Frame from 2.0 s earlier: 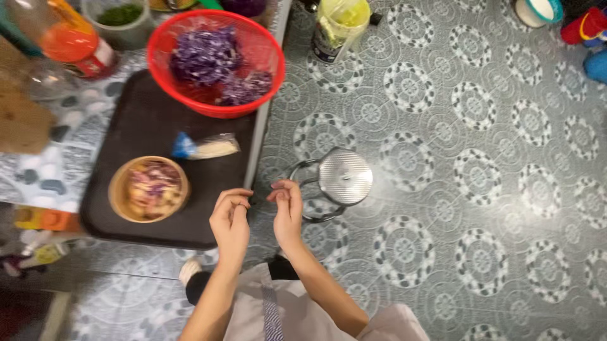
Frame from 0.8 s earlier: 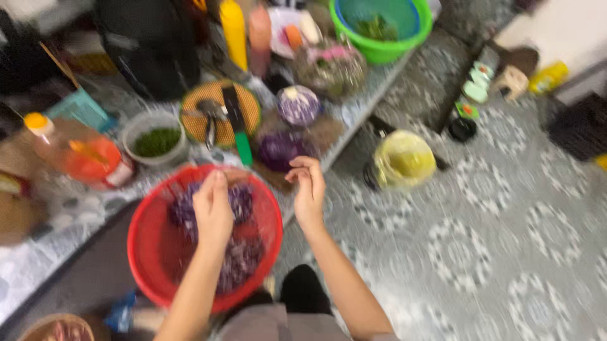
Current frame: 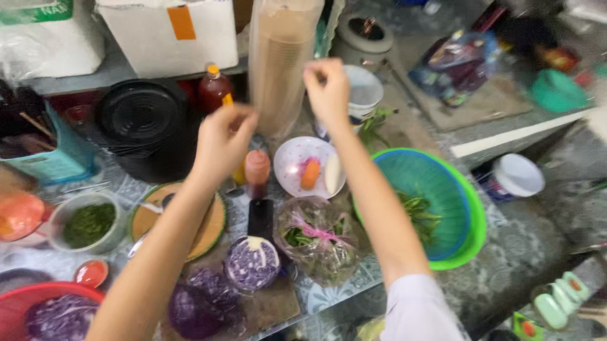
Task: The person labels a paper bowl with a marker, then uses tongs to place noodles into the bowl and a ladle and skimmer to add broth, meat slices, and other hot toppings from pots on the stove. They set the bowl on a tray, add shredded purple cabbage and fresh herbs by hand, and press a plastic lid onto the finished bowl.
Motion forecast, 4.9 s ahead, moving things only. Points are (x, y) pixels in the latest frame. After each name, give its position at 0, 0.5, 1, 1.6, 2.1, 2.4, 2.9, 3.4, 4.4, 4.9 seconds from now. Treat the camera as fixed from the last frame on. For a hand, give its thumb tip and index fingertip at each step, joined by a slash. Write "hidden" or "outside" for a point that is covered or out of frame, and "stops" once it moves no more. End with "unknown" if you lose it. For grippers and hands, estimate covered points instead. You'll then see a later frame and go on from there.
translucent plastic bag of paper bowls: (283, 62) (269, 57) (279, 60) (287, 60) (285, 61) (285, 65) (279, 66) (282, 65) (274, 72) (270, 71)
left hand: (253, 121)/(251, 116) (239, 44)/(244, 40) outside (291, 3)/outside outside outside (278, 1)/outside (282, 1)/outside (281, 10)/(276, 4) (269, 7)/(268, 3)
right hand: (307, 72)/(308, 68) outside (286, 2)/(284, 8) outside outside outside outside outside outside outside

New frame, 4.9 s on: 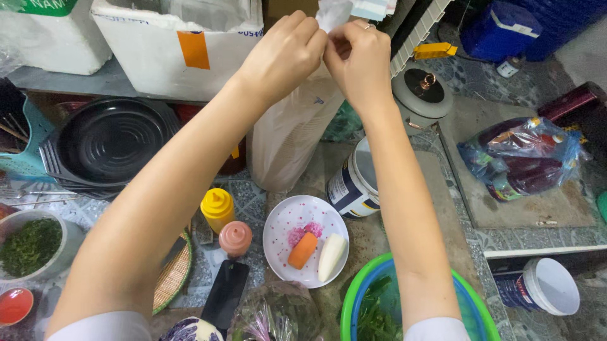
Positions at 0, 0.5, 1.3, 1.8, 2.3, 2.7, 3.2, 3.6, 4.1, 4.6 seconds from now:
translucent plastic bag of paper bowls: (294, 125) (292, 126) (292, 125) (289, 131) (288, 126) (290, 126) (285, 126) (287, 126) (291, 113) (288, 124)
left hand: (311, 53)/(310, 49) (315, 45)/(316, 39) (325, 53)/(317, 44) (312, 50)/(307, 50) (317, 53)/(312, 48) (318, 57)/(313, 51) (315, 44)/(315, 36) (318, 49)/(320, 42) (306, 52)/(304, 41) (316, 51)/(319, 45)

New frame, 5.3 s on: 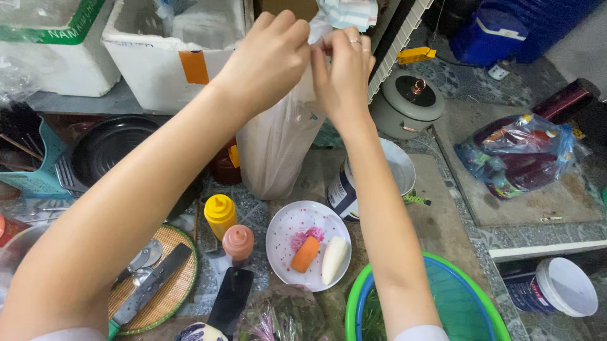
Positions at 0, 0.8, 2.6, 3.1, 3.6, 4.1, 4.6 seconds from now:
translucent plastic bag of paper bowls: (280, 131) (279, 132) (275, 108) (272, 122) (285, 109) (287, 97) (273, 126)
left hand: (294, 60)/(289, 58) (295, 66)/(297, 52) outside (274, 49)/(272, 39) (283, 49)/(265, 19) outside/(221, 5) (289, 61)/(284, 46)
right hand: (317, 52)/(324, 52) (308, 56)/(315, 46) (310, 75)/(309, 55) (280, 62)/(288, 60) (348, 36)/(350, 25) (378, 34)/(375, 23) (310, 64)/(307, 43)

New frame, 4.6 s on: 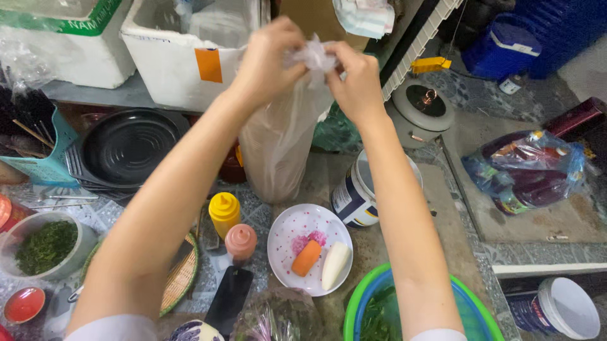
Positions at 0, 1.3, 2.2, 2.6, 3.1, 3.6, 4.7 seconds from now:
translucent plastic bag of paper bowls: (283, 128) (274, 117) (292, 121) (291, 141) (298, 151) (284, 189) (284, 189)
brown paper bowl: hidden hidden (315, 80) (315, 80) (315, 80) (314, 90) (278, 154)
left hand: (302, 64)/(299, 49) (238, 111)/(226, 109) (291, 111)/(281, 50) (292, 116)/(276, 85) (269, 127)/(263, 129) (314, 145)/(277, 94) (243, 174)/(258, 186)
right hand: (323, 68)/(322, 48) (337, 90)/(341, 90) (351, 87)/(352, 87) (322, 151)/(317, 136) (357, 87)/(358, 82) (307, 103)/(318, 98) (310, 140)/(322, 144)

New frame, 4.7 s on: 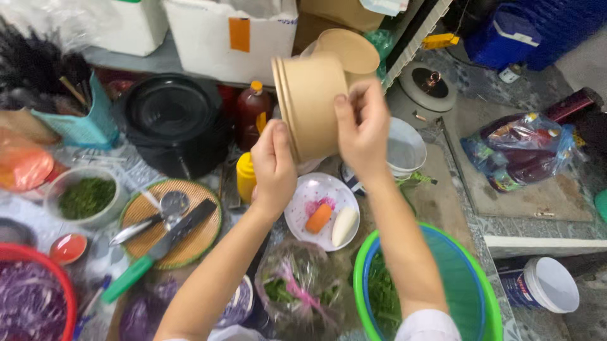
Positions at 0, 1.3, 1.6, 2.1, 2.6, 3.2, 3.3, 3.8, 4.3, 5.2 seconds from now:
brown paper bowl: (286, 111) (257, 202) (215, 189) (269, 181) (263, 161) outside outside outside outside outside
brown paper bowl: (316, 104) (295, 209) (346, 204) (357, 44) (334, 59) (322, 114) hidden hidden hidden hidden
blue and white marker: (92, 305) (92, 305) (92, 305) (92, 305) (92, 305) (92, 305) (92, 305) (92, 305) (92, 305) (111, 275)
left hand: (280, 126)/(290, 139) (224, 201)/(248, 210) (184, 170)/(197, 188) (232, 178)/(244, 166) (219, 171)/(236, 155) outside outside outside outside outside
right hand: (340, 96)/(349, 101) (308, 232)/(322, 234) (349, 239)/(366, 243) (353, 43)/(358, 26) (322, 63)/(329, 44) (137, 319)/(121, 327) (143, 335)/(135, 336) (249, 286)/(264, 276) (243, 301)/(244, 290) (120, 292)/(113, 273)

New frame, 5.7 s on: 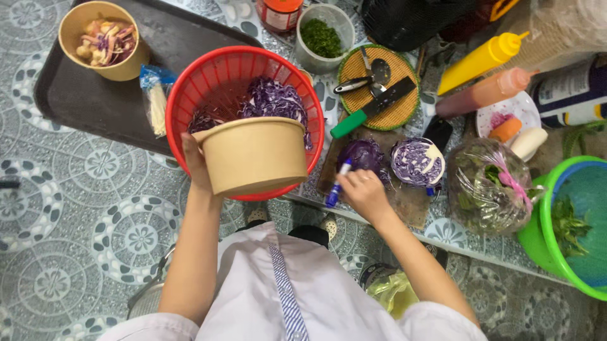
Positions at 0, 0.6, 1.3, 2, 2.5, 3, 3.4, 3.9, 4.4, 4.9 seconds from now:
brown paper bowl: (253, 155) (281, 193) (251, 200) (255, 202) (255, 204) (256, 207) (258, 206) (287, 199) (285, 192) (287, 189)
blue and white marker: (339, 183) (362, 255) (325, 259) (332, 258) (337, 259) (333, 269) (339, 257) (350, 204) (348, 258) (342, 261)
left hand: (182, 136)/(228, 126) (232, 191)/(221, 173) (190, 200)/(185, 181) (191, 203)/(188, 184) (191, 207)/(189, 186) (192, 207)/(192, 189) (198, 209)/(192, 189) (250, 178)/(250, 175) (270, 168)/(258, 179) (274, 166)/(255, 181)
right hand: (346, 186)/(342, 175) (340, 223)/(352, 207) (318, 228)/(328, 213) (327, 224)/(339, 208) (329, 230)/(340, 214) (323, 242)/(332, 227) (349, 240)/(348, 215) (337, 176)/(348, 163) (334, 227)/(344, 203) (320, 217)/(332, 208)

